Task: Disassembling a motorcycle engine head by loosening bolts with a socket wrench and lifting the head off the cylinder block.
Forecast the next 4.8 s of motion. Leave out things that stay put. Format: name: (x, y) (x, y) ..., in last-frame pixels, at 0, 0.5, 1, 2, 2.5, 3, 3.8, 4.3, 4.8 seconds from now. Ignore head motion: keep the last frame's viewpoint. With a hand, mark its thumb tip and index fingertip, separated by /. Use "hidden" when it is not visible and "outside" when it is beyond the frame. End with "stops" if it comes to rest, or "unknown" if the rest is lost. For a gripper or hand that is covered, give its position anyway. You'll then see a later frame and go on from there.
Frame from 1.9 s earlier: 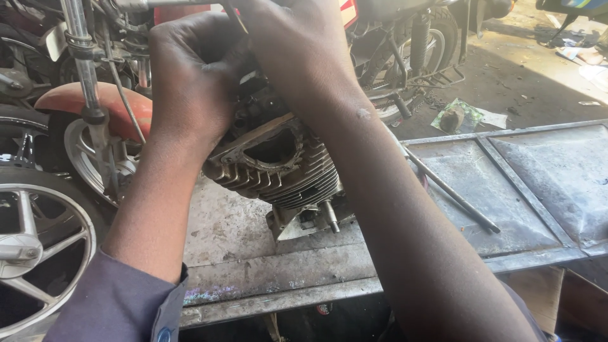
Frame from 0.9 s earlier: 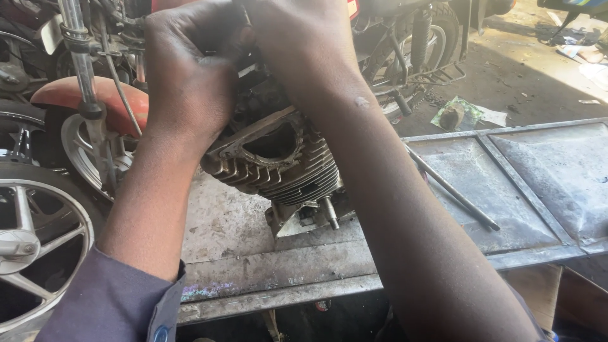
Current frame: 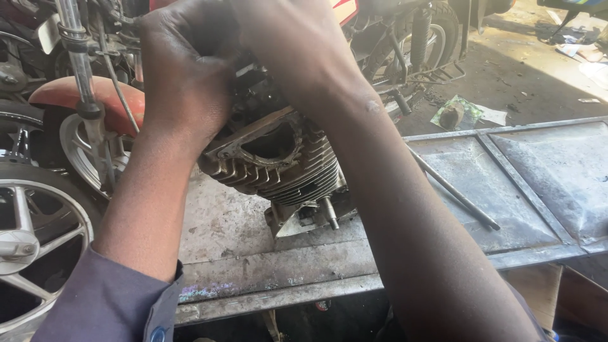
multi-arm metal socket wrench: (239, 10) (245, 14) (247, 19) outside outside outside outside outside outside
left hand: (238, 42)/(225, 58) (248, 19)/(248, 45) (261, 20)/(258, 28) (257, 40)/(271, 14) (257, 24)/(271, 8) (256, 24)/(231, 60) (255, 35)/(282, 18) (253, 35)/(286, 19) (227, 44)/(242, 52)
right hand: (243, 19)/(271, 22) (251, 15)/(266, 37) (265, 32)/(265, 38) outside/(221, 2) outside outside (238, 5)/(270, 5) outside outside/(254, 11)

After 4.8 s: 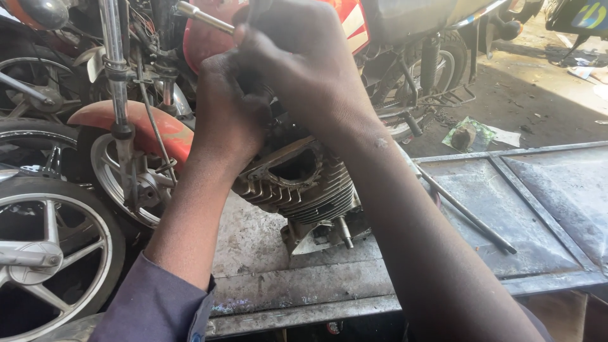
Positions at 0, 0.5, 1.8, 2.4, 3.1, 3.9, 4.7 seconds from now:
multi-arm metal socket wrench: (242, 32) (256, 39) (421, 21) (385, 146) (362, 170) (367, 162) (372, 160)
finned metal cylinder head: (285, 152) (285, 152) (285, 152) (285, 152) (288, 143) (293, 141) (294, 145)
left hand: (256, 81)/(269, 89) (282, 77)/(300, 54) (288, 75)/(295, 78) (213, 115)/(206, 100) (249, 132)/(235, 117) (257, 122)/(262, 96) (253, 119)/(265, 93)
right hand: (248, 37)/(285, 60) (258, 0)/(278, 49) outside/(388, 7) (337, 126)/(340, 102) (343, 118)/(318, 121) (325, 141)/(323, 117) (328, 140)/(324, 110)

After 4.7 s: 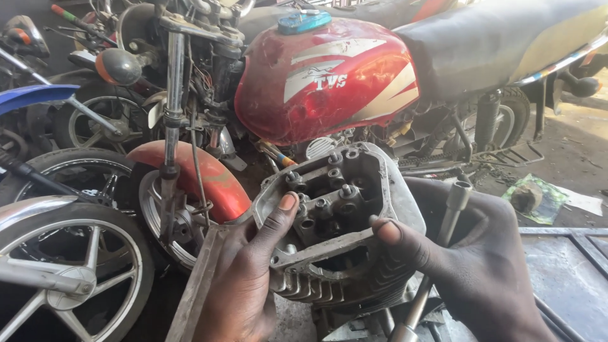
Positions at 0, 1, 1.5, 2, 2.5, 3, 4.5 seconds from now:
multi-arm metal socket wrench: (437, 258) (446, 268) (434, 255) (441, 255) (441, 261) (450, 263) (401, 302)
finned metal cylinder head: (337, 223) (331, 213) (329, 208) (317, 187) (315, 190) (323, 196) (313, 213)
left hand: (293, 195)/(308, 161) (288, 172)/(304, 176) (274, 196)/(287, 193) (269, 169)/(286, 130) (268, 182)/(285, 139) (276, 201)/(284, 189) (261, 182)/(234, 176)
right hand: (380, 228)/(374, 184) (382, 235)/(382, 174) (370, 262)/(375, 149) (378, 228)/(413, 125) (385, 222)/(406, 143) (396, 249)/(385, 194) (363, 246)/(362, 224)

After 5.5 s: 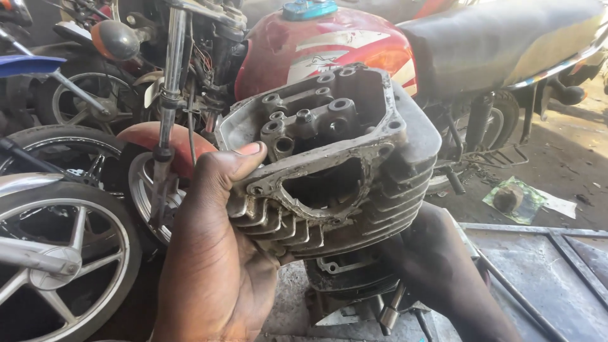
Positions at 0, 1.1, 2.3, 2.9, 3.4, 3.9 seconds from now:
multi-arm metal socket wrench: (399, 294) (414, 258) (420, 281) (391, 281) (417, 298) hidden
finned metal cylinder head: (328, 161) (313, 158) (260, 144) (195, 215) (221, 304) (210, 291)
left hand: (249, 151)/(204, 163) (191, 148)/(260, 124) (129, 184)/(149, 129) (69, 259)/(126, 182) (140, 324)/(194, 276) (144, 312)/(204, 279)
right hand: (374, 229)/(378, 241) (351, 248)/(349, 204) (360, 247)/(365, 194) (351, 217)/(354, 197) (359, 231)/(373, 212) (416, 269)/(406, 271)

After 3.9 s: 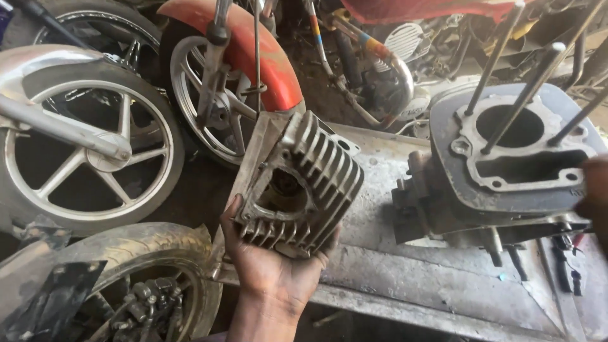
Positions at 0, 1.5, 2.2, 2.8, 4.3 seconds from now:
multi-arm metal socket wrench: hidden (376, 275) (373, 257) (355, 202) (382, 196)
finned metal cylinder head: (299, 188) (335, 187) (292, 195) (283, 196) (287, 196)
left hand: (235, 197)/(289, 175) (339, 165)/(292, 153) (268, 188)/(277, 176) (250, 181)/(253, 174) (255, 179)/(257, 171)
right hand: (563, 197)/(529, 200) (345, 212)/(360, 157) (371, 273)/(354, 258) (360, 209)/(345, 207) (380, 208)/(362, 202)

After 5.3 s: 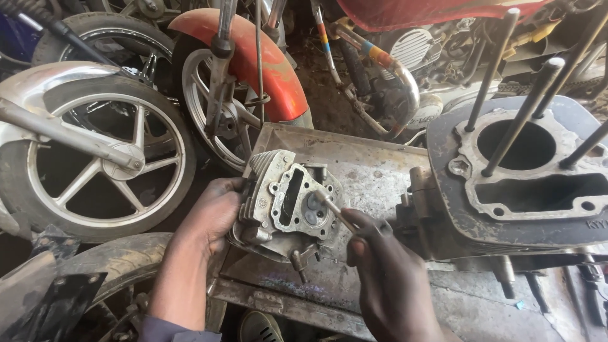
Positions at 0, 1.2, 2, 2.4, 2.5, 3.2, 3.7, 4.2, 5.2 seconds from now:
multi-arm metal socket wrench: (350, 226) (363, 237) hidden hidden hidden hidden hidden hidden hidden
finned metal cylinder head: (285, 207) (306, 198) (315, 207) (318, 224) (314, 221) (301, 220) (315, 224) (313, 227) (320, 241)
left hand: (258, 198)/(268, 191) (293, 199)/(293, 184) (325, 216)/(320, 197) (291, 202)/(300, 189) (282, 178)/(275, 170) (278, 205)/(273, 155) (308, 214)/(286, 154) (298, 218)/(289, 157) (318, 234)/(328, 178)
right hand: (357, 244)/(343, 217) (349, 254)/(351, 227) (333, 228)/(347, 196) (329, 223)/(330, 211) (328, 226)/(329, 210) (333, 218)/(360, 163) (340, 221)/(353, 168) (327, 220)/(342, 177) (332, 235)/(337, 185)

